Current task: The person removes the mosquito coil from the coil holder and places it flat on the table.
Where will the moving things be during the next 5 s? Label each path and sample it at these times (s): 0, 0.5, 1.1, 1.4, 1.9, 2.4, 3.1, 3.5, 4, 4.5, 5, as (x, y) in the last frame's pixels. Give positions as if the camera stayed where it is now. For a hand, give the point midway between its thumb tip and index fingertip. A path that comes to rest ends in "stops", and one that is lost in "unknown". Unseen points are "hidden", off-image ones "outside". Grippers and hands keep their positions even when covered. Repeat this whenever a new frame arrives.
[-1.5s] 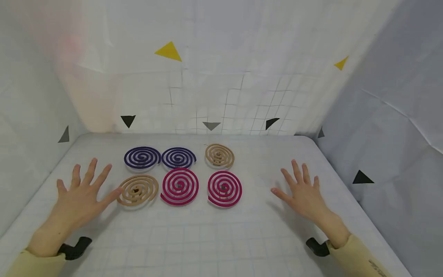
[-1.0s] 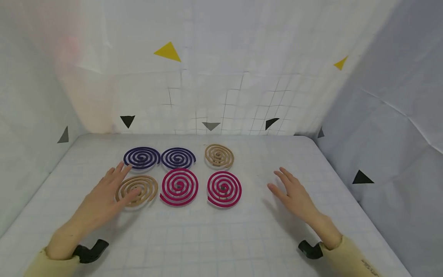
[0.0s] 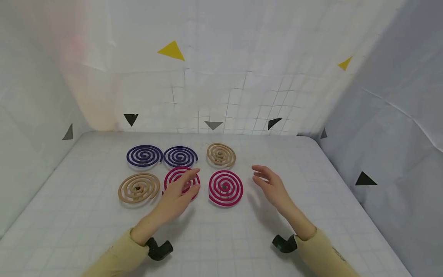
pink mosquito coil: (226, 188) (226, 188) (226, 188) (226, 188) (225, 188) (226, 188) (226, 187) (226, 187) (226, 186) (227, 186) (236, 170)
left hand: (204, 178) (215, 179) (218, 185) (219, 185) (218, 187) (218, 187) (217, 187) (217, 187) (217, 186) (217, 186) (227, 170)
right hand: (257, 172) (253, 177) (249, 184) (247, 185) (247, 185) (246, 185) (247, 185) (247, 185) (248, 184) (250, 183) (258, 167)

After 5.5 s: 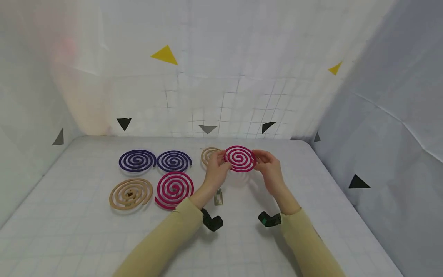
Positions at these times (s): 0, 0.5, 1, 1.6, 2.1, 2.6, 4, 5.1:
pink mosquito coil: (239, 158) (249, 152) (255, 152) (255, 155) (254, 154) (254, 155) (254, 156) (253, 149)
left hand: (232, 157) (243, 150) (249, 149) (249, 153) (250, 155) (251, 155) (251, 155) (251, 151)
right hand: (260, 158) (269, 152) (272, 154) (274, 156) (273, 156) (275, 155) (274, 156) (269, 150)

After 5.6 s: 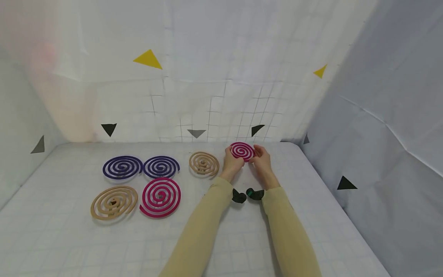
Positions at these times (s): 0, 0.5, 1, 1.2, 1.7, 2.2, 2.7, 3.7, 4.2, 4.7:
left hand: (241, 154) (242, 152) (224, 154) (211, 155) (197, 158) stops
right hand: (257, 153) (258, 152) (248, 153) (242, 154) (229, 159) (227, 163) stops

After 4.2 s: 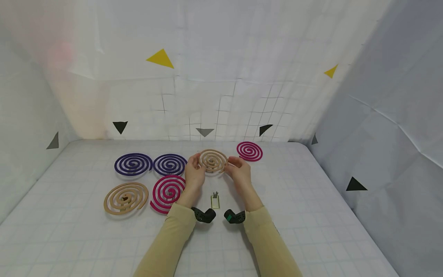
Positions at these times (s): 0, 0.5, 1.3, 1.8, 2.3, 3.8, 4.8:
tan mosquito coil: (213, 161) (214, 161) (216, 159) (217, 158) (217, 157) (236, 161) (244, 163)
left hand: (206, 160) (207, 159) (209, 159) (209, 158) (210, 158) (228, 164) (237, 165)
right hand: (231, 163) (232, 161) (234, 159) (235, 159) (235, 159) (255, 161) (264, 163)

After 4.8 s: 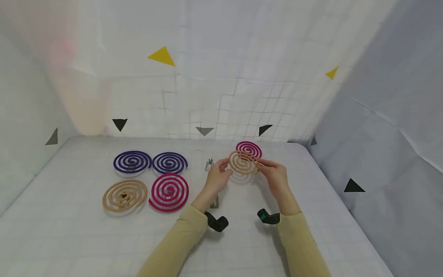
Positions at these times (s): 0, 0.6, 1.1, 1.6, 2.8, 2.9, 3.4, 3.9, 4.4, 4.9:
tan mosquito coil: (244, 162) (255, 164) (257, 167) (257, 172) stops
left hand: (236, 164) (250, 165) (253, 167) (253, 171) (252, 172) (253, 172) (252, 172) (251, 172) (252, 170) (236, 161)
right hand: (263, 163) (275, 164) (275, 167) (275, 170) (275, 169) (275, 169) (274, 168) (274, 168) (274, 165) (264, 157)

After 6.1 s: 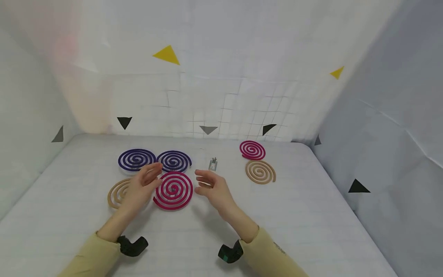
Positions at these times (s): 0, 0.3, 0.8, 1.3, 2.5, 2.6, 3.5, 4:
left hand: (164, 171) (164, 175) (165, 178) (164, 179) (165, 179) (165, 179) (167, 179) (168, 180)
right hand: (200, 180) (197, 186) (193, 193) (192, 196) (194, 193) (194, 192) (200, 187) (201, 185)

